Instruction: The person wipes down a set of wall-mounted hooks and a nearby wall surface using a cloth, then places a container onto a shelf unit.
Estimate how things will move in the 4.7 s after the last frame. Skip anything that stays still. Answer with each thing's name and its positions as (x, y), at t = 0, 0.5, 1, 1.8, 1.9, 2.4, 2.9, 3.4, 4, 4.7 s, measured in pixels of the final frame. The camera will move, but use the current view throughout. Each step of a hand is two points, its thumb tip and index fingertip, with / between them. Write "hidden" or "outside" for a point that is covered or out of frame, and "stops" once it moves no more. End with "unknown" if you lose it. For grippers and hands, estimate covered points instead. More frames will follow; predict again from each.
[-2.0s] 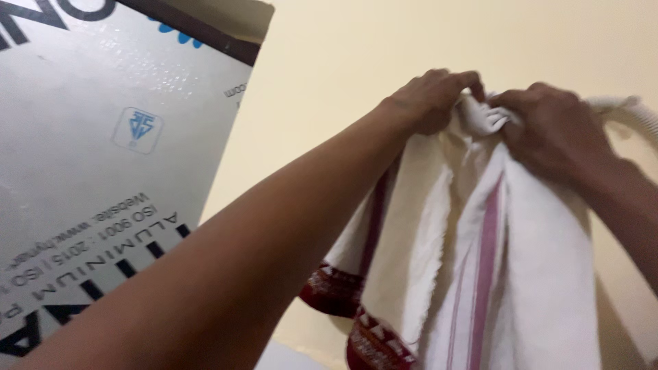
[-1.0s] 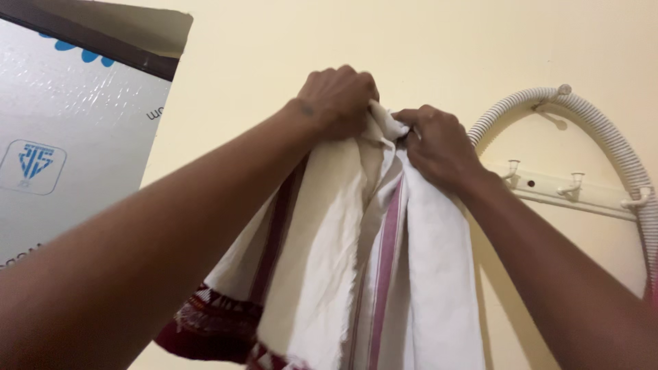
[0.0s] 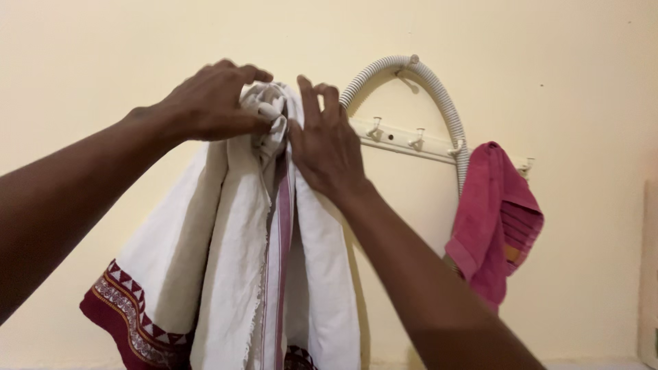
white towel with maroon border: (252, 242) (291, 237) stops
dark pink hand towel with orange stripe: (496, 221) (496, 221) (496, 221) (479, 243) (474, 248) (480, 243) (523, 240) stops
left hand: (265, 127)/(264, 87) (404, 165)/(416, 134) (523, 186)/(465, 162) (462, 190)/(457, 188) (460, 194)/(454, 191) (475, 184)/(462, 180) (582, 255)/(572, 240) outside outside unknown
right hand: (290, 123)/(304, 76) (442, 158)/(458, 121) (520, 197)/(539, 153) (504, 186)/(498, 164) (501, 187)/(494, 167) (553, 209)/(556, 188) (599, 240)/(593, 223) outside outside unknown

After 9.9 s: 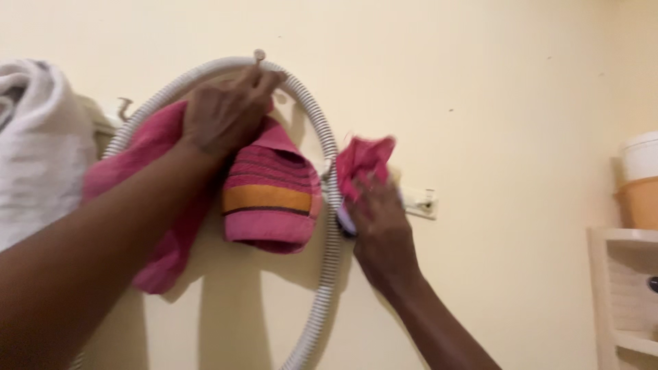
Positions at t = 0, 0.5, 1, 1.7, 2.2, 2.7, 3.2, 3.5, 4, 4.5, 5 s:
dark pink hand towel with orange stripe: (242, 185) (243, 178) (250, 186) (233, 199) (185, 196) (175, 201) (173, 184) (94, 164) (154, 205) (221, 219) (233, 223)
multicolored cloth with pink polka dots: (362, 177) (417, 173) (432, 195) (382, 215) (360, 179) (341, 163) (302, 116) (295, 160) (375, 176) (376, 181) (469, 171)
left hand: (267, 95)/(271, 75) (259, 102)/(259, 84) (260, 104)/(261, 74) (259, 106)/(256, 93) (246, 98)/(244, 86) (240, 108)/(239, 69) (224, 61)/(211, 82) (189, 58)/(206, 86) (240, 112)/(222, 122) (255, 121)/(231, 129) (257, 127)/(225, 135)
right hand: (359, 219)/(347, 196) (402, 216)/(400, 185) (424, 221)/(434, 186) (364, 245)/(371, 209) (353, 227)/(340, 184) (333, 202)/(327, 158) (295, 159)/(288, 113) (289, 218)/(272, 175) (375, 207)/(355, 172) (358, 218)/(346, 205) (469, 194)/(461, 171)

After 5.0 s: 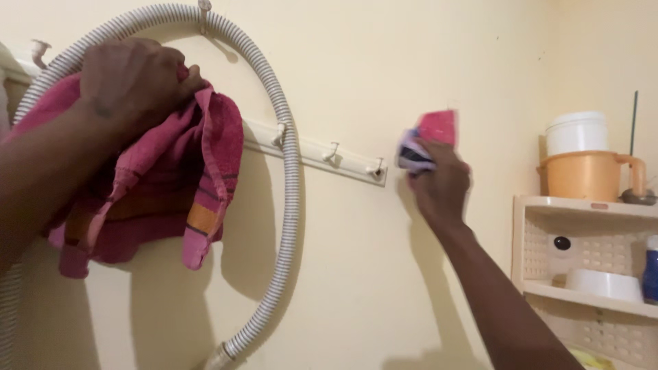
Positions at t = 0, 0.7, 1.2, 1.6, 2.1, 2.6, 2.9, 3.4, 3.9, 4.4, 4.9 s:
dark pink hand towel with orange stripe: (149, 175) (143, 167) (125, 167) (108, 175) (120, 169) (114, 173) (119, 177) (114, 175) (112, 174) (123, 181) (145, 168)
multicolored cloth with pink polka dots: (427, 142) (342, 161) (345, 147) (394, 121) (444, 162) (320, 189) (317, 187) (362, 141) (376, 181) (352, 143) (315, 161)
left hand: (205, 75)/(168, 82) (195, 62)/(159, 75) (179, 49)/(149, 66) (164, 58)/(136, 70) (180, 64)/(151, 74) (173, 59)/(145, 71) (176, 66)/(150, 73) (171, 63)/(141, 73) (170, 58)/(140, 67) (179, 69)/(151, 81) (192, 73)/(141, 81)
right hand: (425, 165)/(419, 141) (332, 187)/(340, 143) (339, 172)/(338, 156) (384, 125)/(392, 119) (469, 150)/(455, 157) (301, 216)/(308, 170) (319, 214)/(298, 184) (355, 166)/(364, 133) (367, 155)/(380, 164) (353, 131)/(371, 140) (330, 144)/(328, 138)

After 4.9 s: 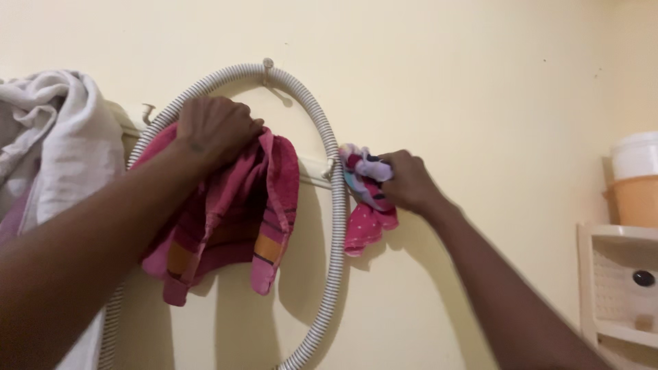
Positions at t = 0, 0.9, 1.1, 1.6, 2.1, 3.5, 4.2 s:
dark pink hand towel with orange stripe: (231, 211) (381, 248) (386, 234) (387, 261) (391, 276) (391, 251) (391, 251)
multicolored cloth with pink polka dots: (367, 195) (476, 279) (518, 261) (471, 271) (522, 298) (260, 176) (223, 213)
left hand: (262, 130)/(224, 141) (449, 126)/(411, 131) (425, 188)/(391, 151) (393, 159)/(400, 150) (386, 232)/(376, 204) (165, 158)/(176, 109) (167, 148)/(175, 112)
right hand: (380, 179)/(378, 174) (433, 236)/(421, 231) (467, 212)/(470, 221) (446, 226)/(455, 215) (463, 276)/(469, 257) (268, 158)/(250, 132) (237, 185)/(223, 158)

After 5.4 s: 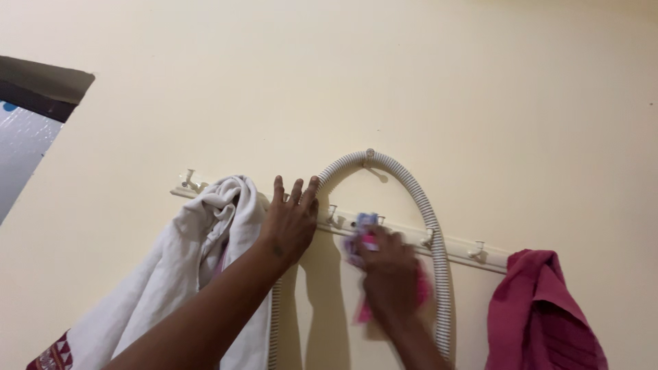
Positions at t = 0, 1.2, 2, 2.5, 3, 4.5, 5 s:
white towel with maroon border: (180, 277) (180, 277) (182, 265) (246, 246) (353, 298) (345, 253) (345, 253)
multicolored cloth with pink polka dots: (372, 257) (375, 261) (300, 249) (387, 207) (426, 278) (280, 148) (276, 156)
left hand: (308, 222)/(310, 195) (236, 181)/(220, 155) (215, 175)/(205, 157) (277, 147)/(280, 129) (350, 196)/(349, 189) (264, 187)/(269, 142) (260, 181)/(257, 127)
right hand: (374, 256)/(362, 238) (293, 212)/(322, 220) (272, 188)/(279, 195) (369, 142)/(380, 155) (397, 216)/(412, 218) (280, 137)/(280, 119) (271, 149)/(264, 129)

